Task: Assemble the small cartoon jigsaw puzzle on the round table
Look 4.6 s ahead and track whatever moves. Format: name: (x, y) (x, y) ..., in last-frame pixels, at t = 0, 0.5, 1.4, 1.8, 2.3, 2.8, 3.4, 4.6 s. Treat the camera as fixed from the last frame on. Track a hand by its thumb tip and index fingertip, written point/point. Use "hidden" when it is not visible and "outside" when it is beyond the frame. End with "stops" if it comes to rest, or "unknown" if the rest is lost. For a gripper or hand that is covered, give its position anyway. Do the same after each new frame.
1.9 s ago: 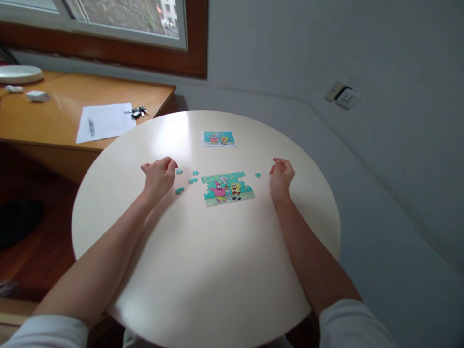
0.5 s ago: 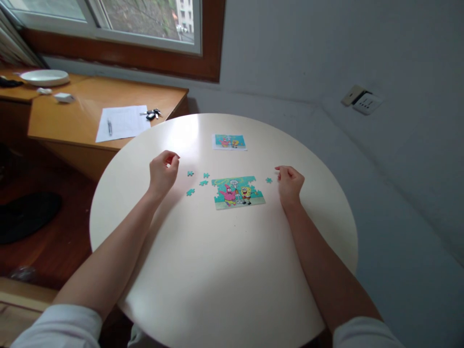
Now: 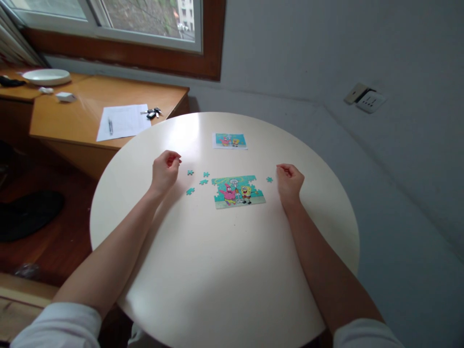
left hand: (177, 160)/(180, 159) (165, 161)/(166, 156) (165, 157)/(172, 160) (169, 159)/(175, 161) (174, 160)/(181, 161) (183, 164)/(186, 165) (190, 170)/(190, 169) (184, 167)/(181, 168)

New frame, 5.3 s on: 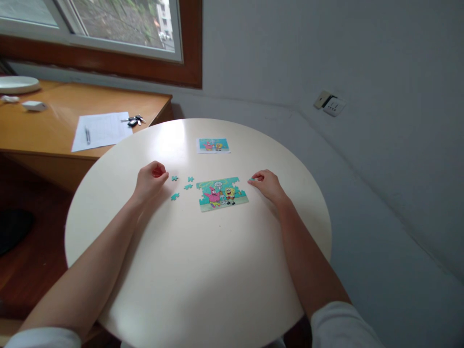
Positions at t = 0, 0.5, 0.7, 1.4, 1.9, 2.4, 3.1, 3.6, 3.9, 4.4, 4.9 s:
small turquoise jigsaw piece: (252, 180) (251, 179) (251, 178) (243, 178) (238, 181) stops
right hand: (248, 182)/(252, 180) (248, 181)/(251, 179) (248, 181)/(250, 178) (243, 176)/(243, 175) (236, 179)/(236, 180) (236, 181)/(235, 181) (236, 183)/(236, 180) (236, 184)/(236, 182) (236, 184)/(237, 183) (236, 182)/(237, 180) (247, 173)/(250, 171)

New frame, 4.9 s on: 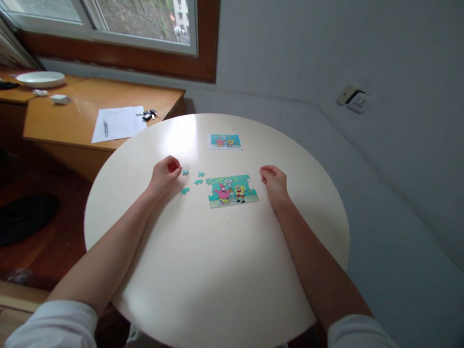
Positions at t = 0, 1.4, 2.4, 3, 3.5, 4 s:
small turquoise jigsaw piece: (186, 173) (187, 174) (192, 178) stops
left hand: (181, 169)/(179, 169) (185, 175)/(187, 173) (189, 179)/(193, 177) (192, 181)/(191, 179) (190, 182)/(190, 180) (190, 177)/(191, 178)

